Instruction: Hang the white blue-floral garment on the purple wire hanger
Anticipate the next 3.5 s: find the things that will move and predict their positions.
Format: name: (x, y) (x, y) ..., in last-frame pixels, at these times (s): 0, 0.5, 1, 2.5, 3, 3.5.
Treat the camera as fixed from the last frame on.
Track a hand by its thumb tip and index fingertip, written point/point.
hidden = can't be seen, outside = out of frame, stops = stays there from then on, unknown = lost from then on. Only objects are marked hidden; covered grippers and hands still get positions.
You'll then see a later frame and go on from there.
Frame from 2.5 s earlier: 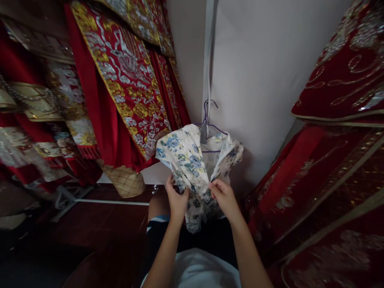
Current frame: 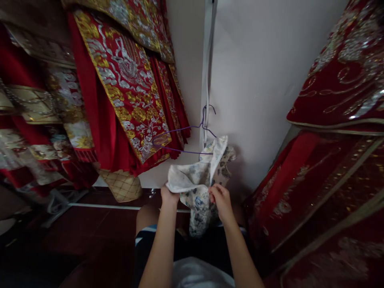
white blue-floral garment: (200, 182) (208, 202) (215, 215) (203, 179) (200, 179) (198, 178)
purple wire hanger: (198, 139) (198, 139) (198, 139) (198, 139) (202, 136) (204, 134)
right hand: (211, 188)/(212, 195) (198, 211)/(194, 199) (220, 190)/(221, 187) (240, 149)/(242, 147) unknown

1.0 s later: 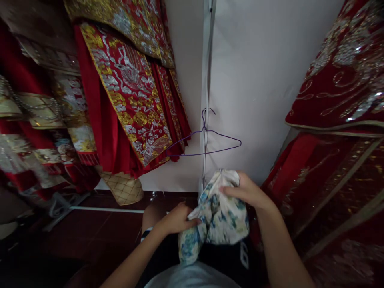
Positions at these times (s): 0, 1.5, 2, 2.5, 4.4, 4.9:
white blue-floral garment: (216, 216) (204, 180) (201, 180) (198, 179) hidden (198, 172)
left hand: (201, 221)/(194, 223) (181, 141)/(181, 143) unknown
right hand: (220, 191)/(221, 188) (240, 150)/(242, 148) unknown

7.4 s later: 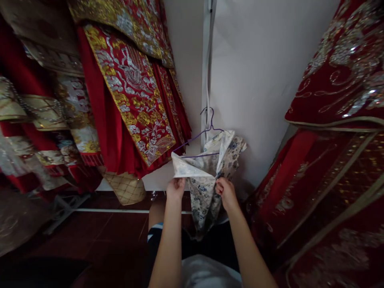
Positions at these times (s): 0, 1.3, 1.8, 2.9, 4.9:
white blue-floral garment: (207, 176) (222, 199) (195, 187) (203, 186) hidden
right hand: (217, 180)/(220, 185) (232, 167)/(232, 166) (211, 152)/(209, 153) (234, 157)/(242, 145) (226, 227)/(205, 189)

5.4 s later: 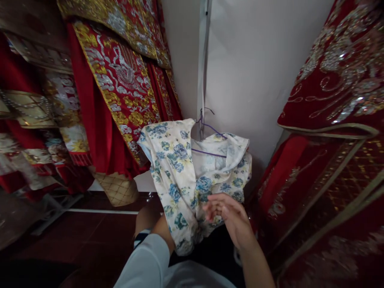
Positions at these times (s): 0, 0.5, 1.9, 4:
white blue-floral garment: hidden (192, 177) (192, 172) (192, 214)
right hand: (222, 206)/(209, 199) (210, 190)/(210, 194) (203, 140)/(202, 143) unknown

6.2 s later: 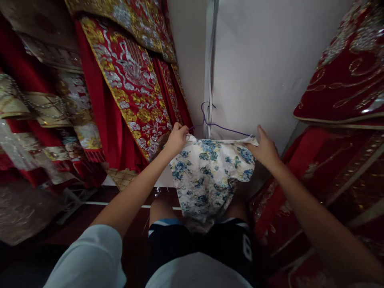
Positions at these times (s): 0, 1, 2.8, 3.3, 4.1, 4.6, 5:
white blue-floral garment: (207, 178) (210, 173) (202, 167) (201, 168) (203, 165) (210, 168) (206, 170)
left hand: (186, 132)/(189, 133) (171, 149)/(173, 153) unknown
right hand: (243, 143)/(253, 131) (254, 138)/(247, 139) (212, 179)/(214, 184) (210, 183)/(212, 193) (210, 194)/(215, 200) (212, 198)/(217, 203) (205, 202)/(211, 206)

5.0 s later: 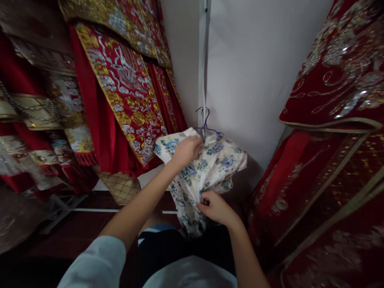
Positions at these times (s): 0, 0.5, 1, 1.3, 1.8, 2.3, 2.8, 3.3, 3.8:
white blue-floral garment: (200, 172) (201, 175) (202, 177) (206, 175) (214, 175) (207, 176) (204, 172) (203, 193) (204, 201)
purple wire hanger: (205, 134) (205, 134) (205, 134) (205, 134) (209, 143) (205, 141) stops
left hand: (201, 145)/(201, 148) (203, 141)/(203, 143) (201, 149)/(203, 148) (203, 183)/(203, 183) (192, 144)/(187, 133) (174, 141)/(177, 141) (175, 148)/(176, 145) (196, 165)/(196, 164) (206, 178)/(214, 179)
right hand: (200, 205)/(205, 208) (210, 171)/(208, 167) (205, 139)/(205, 142) (218, 129)/(216, 134) (264, 146)/(263, 152) (247, 166)/(248, 170) (229, 168)/(231, 161) (213, 175)/(213, 172) (205, 178)/(201, 178)

